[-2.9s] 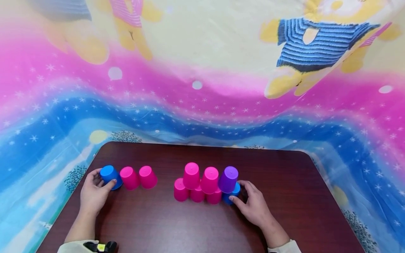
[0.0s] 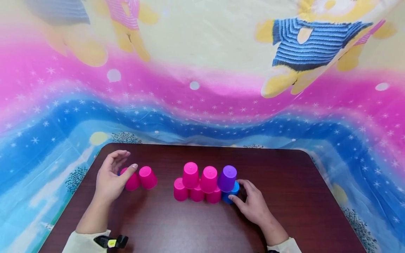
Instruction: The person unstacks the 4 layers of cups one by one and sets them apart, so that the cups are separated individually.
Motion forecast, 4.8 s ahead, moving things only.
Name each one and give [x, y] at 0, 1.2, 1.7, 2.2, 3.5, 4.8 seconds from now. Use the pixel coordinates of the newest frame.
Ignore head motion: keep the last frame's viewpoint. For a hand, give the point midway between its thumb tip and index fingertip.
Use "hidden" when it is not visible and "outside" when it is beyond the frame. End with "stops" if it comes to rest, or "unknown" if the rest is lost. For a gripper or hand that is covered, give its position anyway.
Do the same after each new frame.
pink plastic cup: [190, 175] [190, 175] [190, 175] [191, 175] [179, 170] [161, 168]
left hand: [132, 159] [175, 169] [189, 173] [193, 173] [181, 169] [160, 166]

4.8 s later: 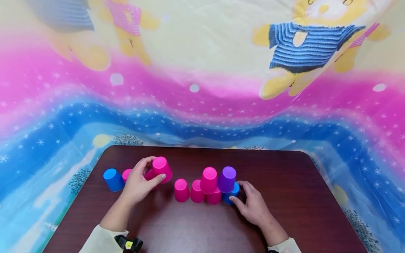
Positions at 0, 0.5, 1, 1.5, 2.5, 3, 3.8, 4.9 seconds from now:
pink plastic cup: [162, 169] [152, 168] [141, 168] [129, 168] [106, 167] [93, 168] [88, 170] [97, 179]
left hand: [161, 167] [151, 166] [140, 166] [128, 165] [105, 165] [90, 167] [84, 169] [93, 178]

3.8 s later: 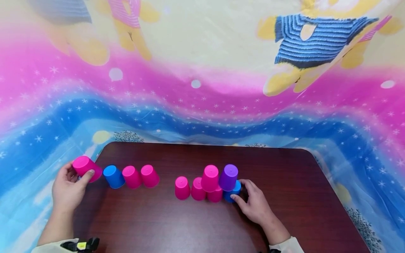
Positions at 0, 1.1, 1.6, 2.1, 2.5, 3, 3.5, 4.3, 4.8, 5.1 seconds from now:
pink plastic cup: [87, 168] [96, 177] stops
left hand: [83, 166] [93, 175] [93, 176] [92, 176] [87, 173] [107, 161] [147, 158] [176, 164] [192, 170] [201, 172]

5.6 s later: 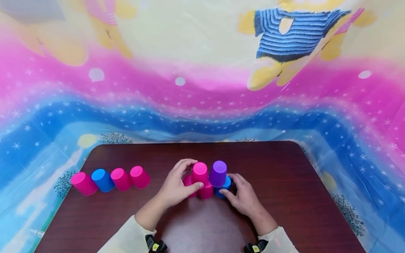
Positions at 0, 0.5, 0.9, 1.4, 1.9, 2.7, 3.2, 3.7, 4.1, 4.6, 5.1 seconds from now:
pink plastic cup: [200, 174] [200, 174] [198, 173] [189, 171] [176, 170] [156, 172] [150, 176] [146, 180] [143, 184] [140, 187] [137, 191]
left hand: [202, 174] [203, 173] [200, 172] [191, 170] [177, 169] [157, 170] [150, 174] [146, 178] [142, 182] [139, 186] [136, 189]

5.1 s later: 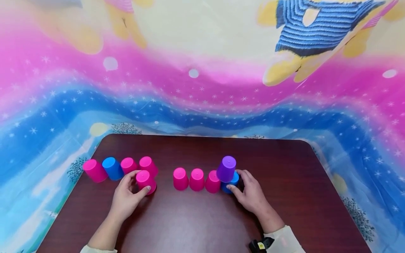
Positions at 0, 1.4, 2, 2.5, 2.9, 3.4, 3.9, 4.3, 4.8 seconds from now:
left hand: [145, 180] [144, 181] [143, 175] [153, 167] [171, 165] [197, 165] [218, 170] [228, 171] [232, 170]

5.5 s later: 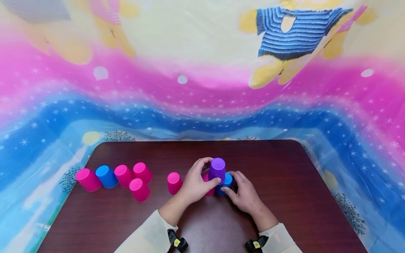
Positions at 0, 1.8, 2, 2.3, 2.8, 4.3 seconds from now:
purple plastic cup: [217, 170] [186, 169] [182, 169] [176, 169] [165, 169] [126, 175]
left hand: [219, 170] [185, 170] [181, 170] [175, 171] [164, 170] [124, 175]

